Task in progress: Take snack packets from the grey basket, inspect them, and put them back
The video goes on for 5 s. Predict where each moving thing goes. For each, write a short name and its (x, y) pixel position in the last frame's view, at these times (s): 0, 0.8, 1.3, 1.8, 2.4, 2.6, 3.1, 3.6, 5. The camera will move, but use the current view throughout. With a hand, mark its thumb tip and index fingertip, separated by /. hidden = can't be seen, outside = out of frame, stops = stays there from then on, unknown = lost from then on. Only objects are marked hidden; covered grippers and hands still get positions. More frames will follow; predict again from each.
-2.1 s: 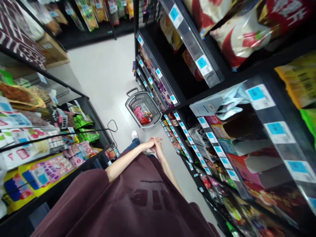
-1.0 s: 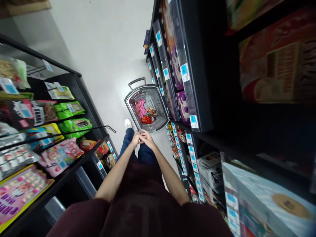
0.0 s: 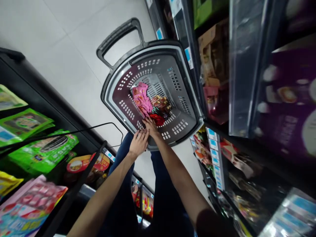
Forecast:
pink snack packet: hidden (157, 144) outside hidden hidden hidden outside outside outside
left hand: (147, 140)/(149, 129) (131, 151)/(134, 143) unknown
right hand: (146, 125)/(143, 119) (163, 149)/(163, 147) unknown

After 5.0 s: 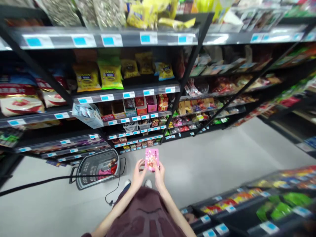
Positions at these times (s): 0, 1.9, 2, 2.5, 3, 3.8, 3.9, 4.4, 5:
pink snack packet: (152, 159) (155, 167) (154, 166) (154, 165) (156, 165) (153, 169) stops
left hand: (146, 167)/(143, 158) (151, 168)/(150, 166) (151, 167)/(149, 167) (148, 167)/(149, 165) (146, 176)/(152, 166) (147, 170)/(148, 177) stops

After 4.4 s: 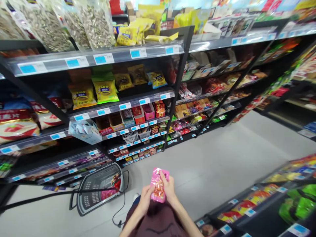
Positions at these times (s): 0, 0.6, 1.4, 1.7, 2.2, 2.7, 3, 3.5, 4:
pink snack packet: (159, 184) (159, 183) (160, 177) (155, 172) (161, 178) (161, 176) (160, 178) (155, 174) (160, 180)
left hand: (155, 185)/(157, 193) (154, 183)/(156, 192) (152, 190)/(160, 181) (150, 181)/(153, 176) (155, 179)/(157, 188) (157, 179)/(157, 188) (154, 184)/(152, 175) (152, 180)/(153, 180) (154, 179)/(157, 181)
right hand: (160, 173)/(161, 180) (161, 171)/(162, 179) (163, 169)/(162, 175) (161, 172)/(157, 171) (165, 169)/(165, 170) (167, 170)/(166, 171) (165, 170)/(166, 172) (166, 171)/(164, 168) (165, 169)/(163, 169)

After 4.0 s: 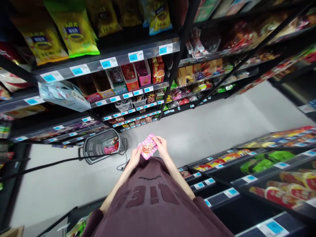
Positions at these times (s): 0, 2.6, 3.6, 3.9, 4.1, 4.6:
left hand: (143, 146)/(146, 147) (151, 123)/(152, 123) (151, 142)/(153, 141) (134, 157)/(136, 156) (125, 167)/(128, 165) (117, 164)/(120, 163)
right hand: (154, 138)/(152, 138) (138, 75)/(135, 72) (156, 128)/(155, 127) (125, 135)/(126, 134) (124, 152)/(126, 151) (107, 144)/(109, 144)

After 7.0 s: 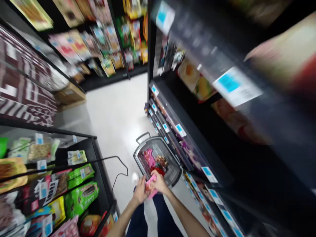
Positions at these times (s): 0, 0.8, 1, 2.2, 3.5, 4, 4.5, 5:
pink snack packet: (151, 186) outside outside hidden hidden hidden hidden hidden

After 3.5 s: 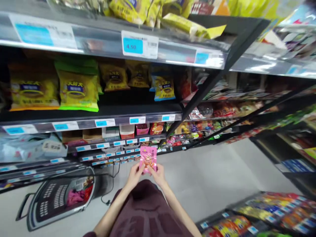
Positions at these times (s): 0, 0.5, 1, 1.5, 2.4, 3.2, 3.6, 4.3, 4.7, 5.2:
pink snack packet: (148, 159) (139, 156) (141, 155) (148, 156) (143, 157) (142, 162) (142, 162) (153, 152) (149, 151) (146, 158)
left hand: (145, 162)/(146, 166) (137, 161)/(139, 162) (138, 160)/(139, 160) (143, 159)/(144, 161) (141, 156)/(143, 158) (140, 158)/(141, 156) (139, 157)/(136, 149) (143, 158)/(143, 154) (144, 162)/(152, 154) (147, 162)/(149, 156)
right hand: (148, 164)/(150, 170) (139, 164)/(142, 169) (141, 161)/(143, 161) (146, 162)/(147, 165) (148, 157)/(146, 161) (148, 160)/(149, 168) (148, 161)/(149, 169) (159, 154)/(154, 159) (151, 155)/(147, 156) (154, 154)/(151, 151)

